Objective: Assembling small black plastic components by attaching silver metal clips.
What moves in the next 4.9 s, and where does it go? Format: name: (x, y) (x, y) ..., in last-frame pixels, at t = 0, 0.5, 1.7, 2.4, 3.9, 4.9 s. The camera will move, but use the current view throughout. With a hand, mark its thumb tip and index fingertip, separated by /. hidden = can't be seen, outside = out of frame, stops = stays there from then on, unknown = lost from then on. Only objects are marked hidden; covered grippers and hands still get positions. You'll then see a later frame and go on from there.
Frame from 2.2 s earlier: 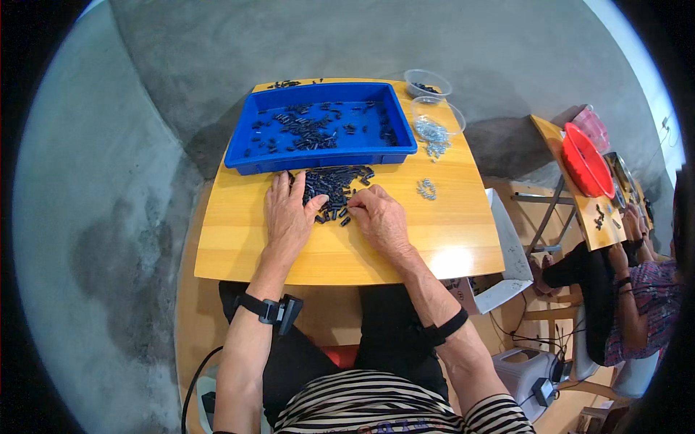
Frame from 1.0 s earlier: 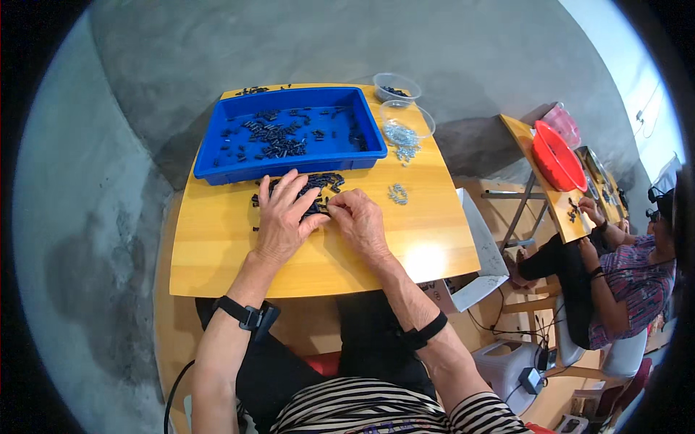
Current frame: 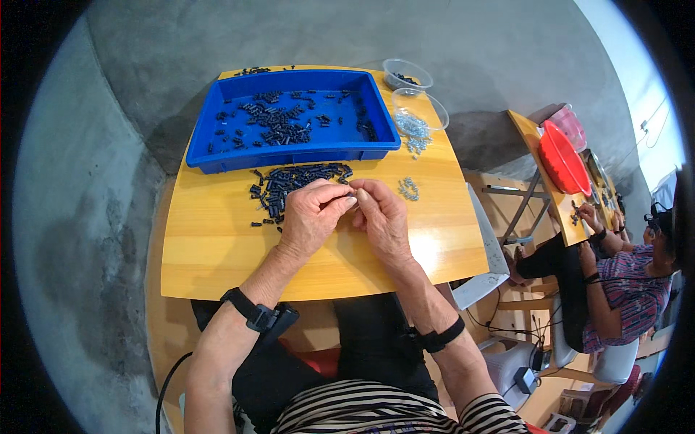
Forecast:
small black plastic component: (354, 194) (370, 221) (366, 225) (392, 214) (398, 220) (414, 222)
small silver metal clip: hidden hidden hidden hidden (403, 208) (416, 221)
left hand: (350, 201)/(349, 188) (368, 228)/(369, 222) (366, 236)/(368, 229) (391, 220)/(396, 209) (395, 209)/(399, 209) (403, 222)/(408, 213)
right hand: (360, 193)/(355, 187) (415, 177)/(414, 174) (418, 195)/(423, 191) (447, 181)/(450, 182) (408, 209)/(405, 202) (425, 227)/(420, 215)

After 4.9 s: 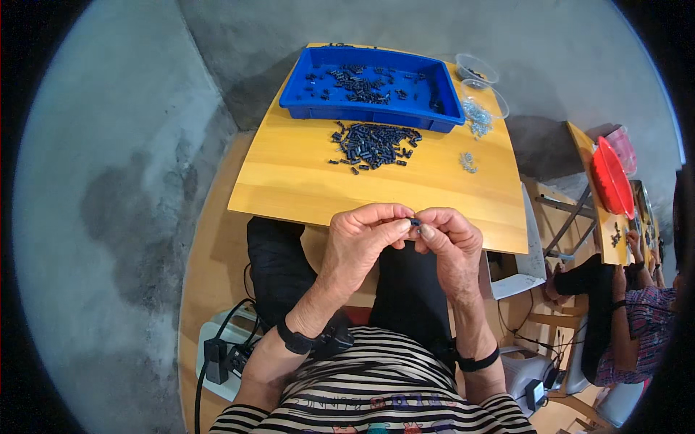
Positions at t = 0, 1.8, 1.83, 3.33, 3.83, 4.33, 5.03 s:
small black plastic component: (415, 222) (397, 226) (396, 226) (391, 223) (387, 227) (378, 225) (373, 232)
small silver metal clip: (417, 221) hidden hidden (393, 220) hidden hidden (375, 232)
left hand: (404, 223)/(408, 213) (390, 231)/(391, 222) (390, 232)/(392, 223) (381, 227)/(387, 220) (381, 229)/(385, 219) (373, 230)/(375, 221) (366, 234)/(371, 226)
right hand: (426, 227)/(420, 215) (404, 219)/(403, 220) (404, 220)/(403, 221) (402, 223)/(401, 214) (398, 224)/(398, 219) (387, 229)/(385, 222) (382, 229)/(379, 221)

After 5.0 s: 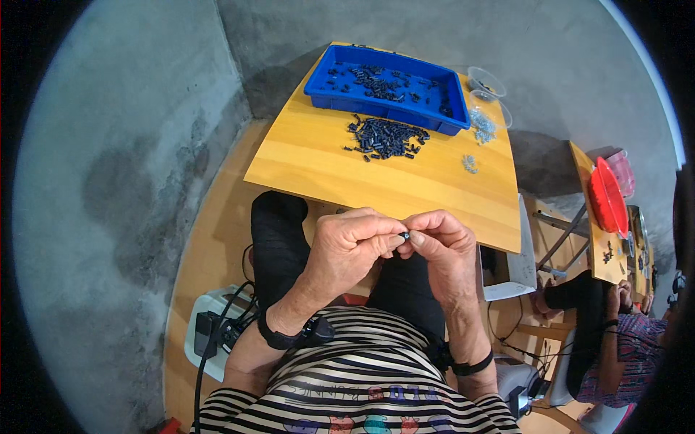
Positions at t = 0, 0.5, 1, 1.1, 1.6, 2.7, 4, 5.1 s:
small black plastic component: (404, 235) (391, 230) (381, 225) (379, 226) (369, 221) (346, 225) (363, 224) (357, 224)
small silver metal clip: (406, 235) (393, 230) (383, 225) (381, 226) (372, 221) (347, 225) (366, 223) hidden
small black plastic component: hidden hidden hidden hidden hidden hidden (404, 190) (365, 217)
left hand: (398, 236)/(404, 229) (388, 233)/(390, 226) (376, 229)/(379, 221) (375, 230)/(377, 221) (365, 222)/(368, 218) (343, 228)/(346, 225) (356, 228)/(360, 222) (351, 230)/(355, 221)
right hand: (413, 234)/(411, 225) (398, 229)/(396, 223) (389, 224)/(388, 218) (387, 225)/(386, 219) (377, 218)/(376, 215) (431, 160)/(431, 154) (406, 187)/(402, 182) (363, 222)/(364, 211)

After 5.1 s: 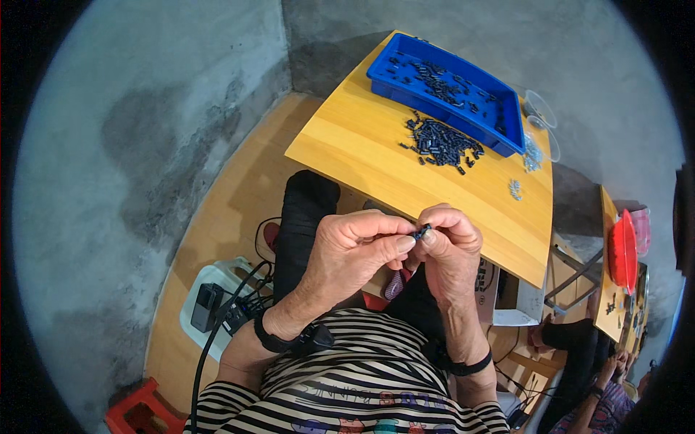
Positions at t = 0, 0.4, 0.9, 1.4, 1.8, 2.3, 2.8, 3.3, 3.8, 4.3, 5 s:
small black plastic component: (416, 235) (413, 233) (412, 232) (409, 229) (406, 226) (404, 222) (398, 220) (399, 215) (401, 223) (396, 226) (396, 235)
small black plastic component: (425, 229) (422, 227) (416, 231) (416, 229) (412, 224) (410, 219) (405, 219) (405, 214) (408, 220) (401, 224) (402, 226)
left hand: (409, 240)/(413, 231) (406, 237)/(410, 230) (404, 238)/(411, 232) (401, 234)/(402, 230) (398, 233)/(401, 226) (395, 231)/(400, 222) (390, 228)/(394, 219) (393, 220)/(397, 212) (393, 227)/(399, 220) (391, 229)/(397, 224) (386, 229)/(396, 226)
right hand: (422, 234)/(424, 222) (418, 233)/(423, 222) (416, 233)/(419, 222) (417, 230)/(415, 221) (415, 225)/(412, 218) (415, 218)/(407, 211) (408, 220)/(403, 210) (411, 214)/(404, 204) (420, 208)/(400, 208) (411, 214)/(397, 216) (410, 209)/(396, 210)

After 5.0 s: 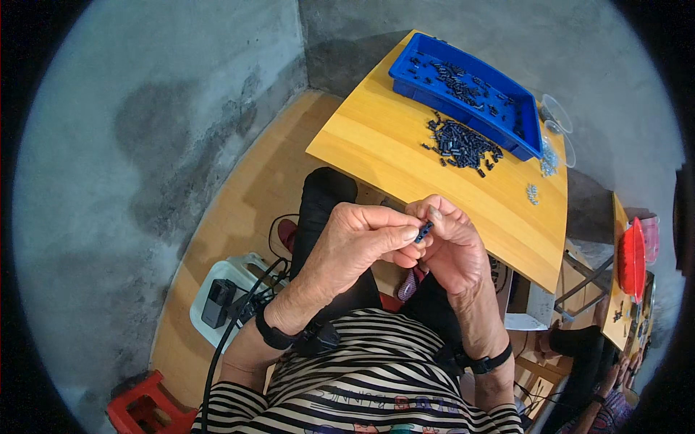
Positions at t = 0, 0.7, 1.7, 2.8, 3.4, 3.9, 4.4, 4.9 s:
small black plastic component: (420, 235) (422, 230) (430, 225) hidden hidden (467, 201) hidden hidden
small black plastic component: (427, 227) (426, 227) (434, 220) hidden hidden (470, 199) hidden hidden
left hand: (411, 229)/(420, 227) (421, 237)/(423, 232) (428, 233)/(431, 226) (470, 202)/(470, 196) (466, 200)/(461, 196) (466, 205)/(463, 201) (467, 208)/(465, 203) (464, 205)/(466, 194)
right hand: (436, 210)/(421, 211) (434, 210)/(424, 214) (439, 203)/(432, 207) (469, 190)/(468, 187) (466, 194)/(466, 192) (507, 148)/(487, 157) (476, 138)/(457, 146) (459, 147)/(445, 155)

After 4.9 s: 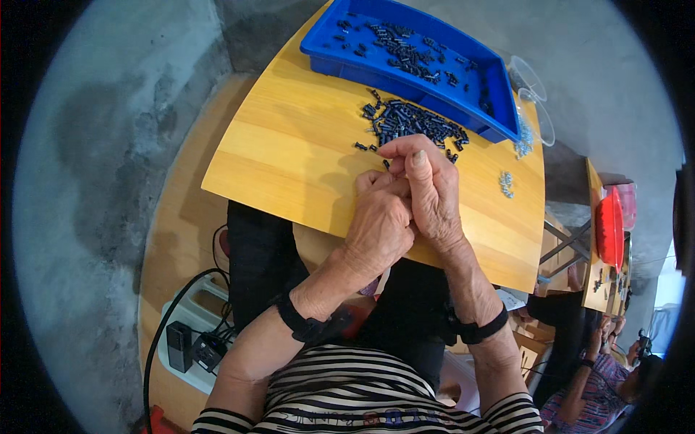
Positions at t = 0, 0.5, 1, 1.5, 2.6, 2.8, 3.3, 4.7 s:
small black plastic component: hidden hidden (423, 208) (434, 233) hidden hidden hidden hidden
small black plastic component: hidden hidden (426, 204) (438, 226) hidden hidden hidden hidden
small black plastic component: (361, 146) (361, 146) (361, 146) (361, 146) (359, 142) (360, 146) hidden (393, 182)
left hand: (420, 214)/(422, 201) (416, 206)/(419, 193) (423, 214)/(416, 209) (420, 230)/(409, 224) (355, 147)/(357, 135) (358, 150)/(358, 145) (382, 172)/(380, 167) (390, 158)/(389, 151)
right hand: (408, 149)/(389, 156) (406, 153)/(382, 155) (443, 199)/(441, 181) (437, 240)/(447, 221) (495, 235)/(501, 219) (439, 219)/(441, 205) (437, 212)/(439, 203) (427, 208)/(433, 194)

